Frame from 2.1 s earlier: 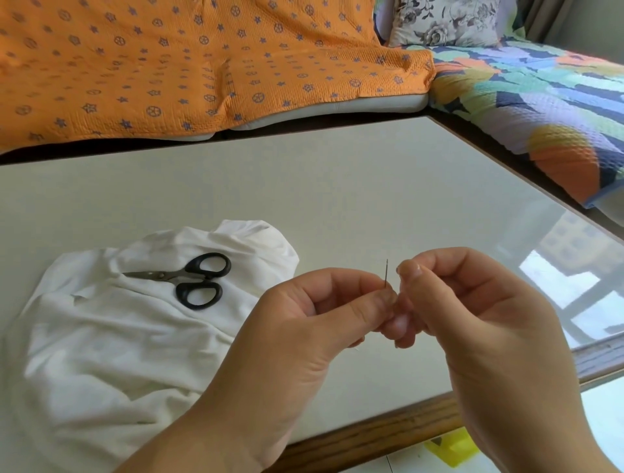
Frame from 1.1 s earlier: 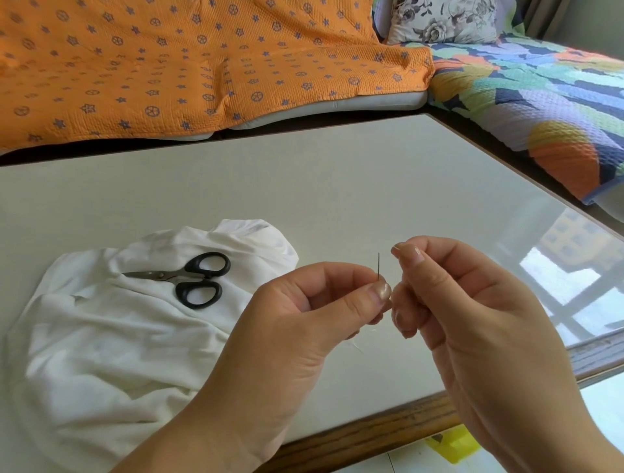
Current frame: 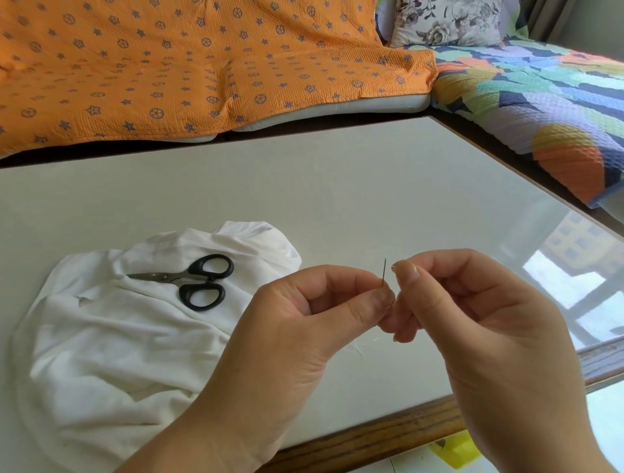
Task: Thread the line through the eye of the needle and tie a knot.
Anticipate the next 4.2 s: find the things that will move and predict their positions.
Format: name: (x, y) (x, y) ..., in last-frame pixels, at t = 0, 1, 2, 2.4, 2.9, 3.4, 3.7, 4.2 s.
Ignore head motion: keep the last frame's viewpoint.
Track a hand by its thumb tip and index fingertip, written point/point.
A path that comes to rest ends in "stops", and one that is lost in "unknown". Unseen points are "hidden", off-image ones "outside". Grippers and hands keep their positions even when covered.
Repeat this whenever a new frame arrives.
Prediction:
sewing needle: (384, 274) (386, 277) (387, 282) (386, 283) (387, 297) (371, 323) (412, 334) hidden
white thread: (361, 346) (363, 346) (358, 350) (358, 350) (359, 350) (360, 350) (354, 327) (343, 322)
left hand: (395, 304)/(405, 292) (396, 305)/(405, 295) (411, 313)/(402, 292) (401, 315)/(404, 298) (397, 299)/(371, 233) (375, 281)/(372, 216) (356, 274)/(350, 223) (335, 267)/(323, 227)
right hand: (402, 282)/(391, 283) (388, 278)/(400, 299) (400, 282)/(383, 288) (400, 288)/(378, 293) (387, 282)/(375, 297) (379, 288)/(360, 308) (391, 299)/(370, 292) (388, 296)/(366, 262)

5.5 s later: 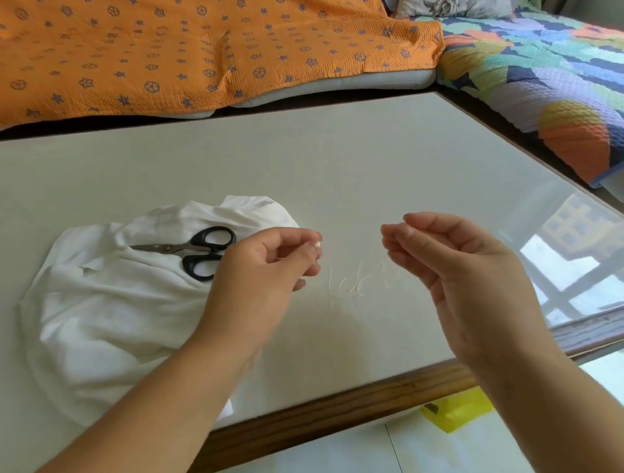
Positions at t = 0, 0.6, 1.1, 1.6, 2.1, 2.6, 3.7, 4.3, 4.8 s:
sewing needle: hidden (279, 279) hidden hidden hidden hidden hidden (276, 337) (276, 337)
white thread: (351, 284) (358, 289) (370, 280) (395, 275) (395, 278) (392, 279) (382, 271) (398, 287) (394, 290)
left hand: (318, 247)/(324, 239) (298, 277)/(317, 271) (292, 281)/(302, 265) (269, 290)/(294, 259) (285, 283)/(296, 264) (266, 326)/(277, 260) (297, 294)/(297, 279) (284, 346)/(282, 317) (275, 371)/(266, 332)
right hand: (405, 234)/(406, 219) (448, 236)/(440, 225) (508, 201)/(500, 184) (532, 179)/(528, 159) (460, 229)/(437, 220) (435, 239)/(415, 231) (406, 268)/(375, 262) (358, 323)/(321, 310) (313, 340)/(271, 303)

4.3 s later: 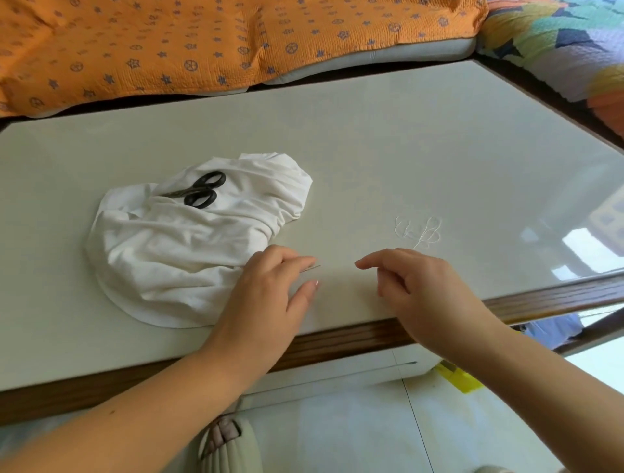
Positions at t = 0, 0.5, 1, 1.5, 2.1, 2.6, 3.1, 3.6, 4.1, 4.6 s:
sewing needle: (311, 268) (311, 268) (317, 325) (322, 332) (322, 336) (350, 275) (412, 207) (420, 192) (412, 189) (411, 188)
white thread: (419, 231) (416, 236) (406, 249) (402, 252) (400, 253) (395, 243) (421, 237) (419, 238) (413, 226) (418, 219)
left hand: (314, 281)/(312, 260) (306, 300)/(298, 273) (309, 322)/(310, 311) (312, 322)/(311, 327) (311, 326)/(314, 329) (349, 266)/(350, 271) (417, 207)/(418, 206) (429, 204)/(424, 201) (429, 206)/(420, 203) (429, 205)/(420, 205)
right hand: (381, 263)/(348, 253) (339, 279)/(303, 246) (357, 334)/(327, 311) (353, 331)/(330, 323) (335, 331)/(341, 342) (371, 265)/(367, 270) (449, 197)/(453, 185) (447, 218)/(452, 203) (431, 221)/(427, 227) (453, 210)/(442, 221)

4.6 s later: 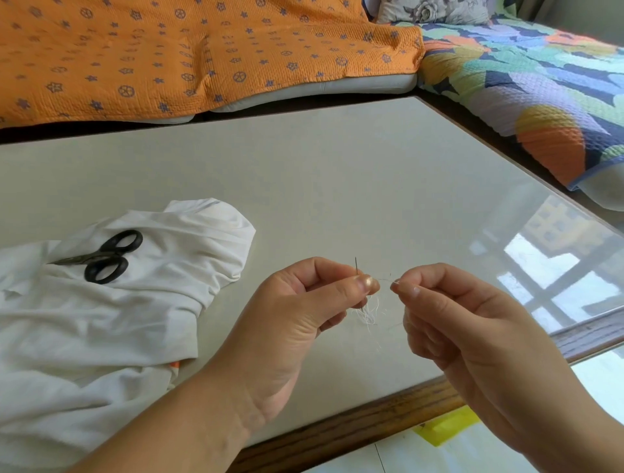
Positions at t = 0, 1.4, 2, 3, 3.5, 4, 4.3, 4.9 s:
sewing needle: (358, 275) (380, 290) (374, 275) (379, 279) (368, 274) (391, 290) (397, 294) (398, 295)
white thread: (370, 310) (401, 283) (382, 310) (387, 300) (379, 315) (400, 283) (404, 290) (402, 285)
left hand: (381, 295)/(370, 288) (391, 301)/(393, 293) (398, 297)/(381, 293) (395, 292)/(384, 289) (391, 298)/(384, 290) (410, 310)/(411, 304) (418, 316)/(416, 310) (415, 318)/(418, 310)
right hand: (409, 305)/(398, 308) (418, 297)/(413, 307) (396, 307)/(391, 321) (396, 316)/(373, 317) (413, 303)/(385, 300) (420, 303)/(403, 305) (389, 307)/(407, 312) (394, 301)/(408, 311)

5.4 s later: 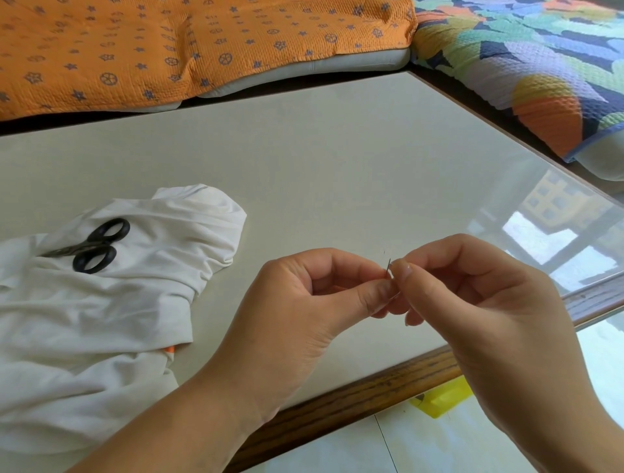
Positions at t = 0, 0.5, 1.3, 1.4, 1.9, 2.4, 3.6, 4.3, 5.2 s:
sewing needle: (387, 270) (383, 280) (377, 296) (376, 298) (378, 307) (416, 307) (388, 267) (344, 240) (353, 247)
white thread: (386, 257) (369, 265) (344, 279) (343, 279) (376, 269) (360, 282) (389, 248) (366, 289) (364, 273)
left hand: (403, 291)/(409, 282) (402, 292)/(404, 284) (387, 268)/(366, 214) (391, 267)/(370, 209) (381, 262)/(364, 205) (358, 251)/(342, 198) (401, 295)/(399, 261) (370, 261)/(371, 253) (384, 262)/(368, 257)
right hand: (389, 277)/(392, 285) (389, 275)/(384, 289) (383, 273)/(379, 283) (381, 271)/(376, 286) (380, 274)/(373, 293) (403, 274)/(376, 247) (390, 267)/(399, 234) (414, 279)/(414, 241) (369, 300)/(353, 275)

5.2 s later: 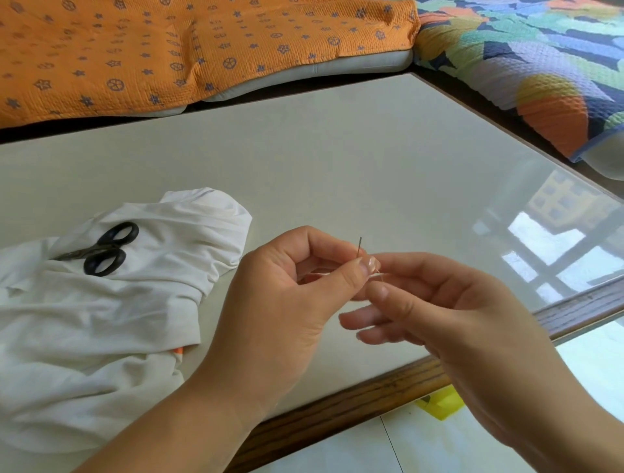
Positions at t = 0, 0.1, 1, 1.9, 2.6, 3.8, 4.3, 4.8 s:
sewing needle: (359, 250) (360, 250) (385, 277) (397, 273) (397, 274) (391, 272) (393, 273) hidden
white thread: (371, 275) (375, 273) (398, 313) (401, 257) (397, 255) (394, 256) (394, 258) (335, 300)
left hand: (390, 264)/(374, 259) (387, 265)/(372, 258) (410, 293)/(409, 274) (430, 297)/(432, 283) (436, 299)/(429, 277) (424, 298)/(416, 273) stops
right hand: (376, 302)/(359, 277) (384, 299)/(365, 292) (417, 273)/(407, 282) (416, 281)/(406, 275) (409, 277)/(402, 274) (410, 278)/(401, 275) (408, 277)/(400, 276) (395, 282)/(394, 278)

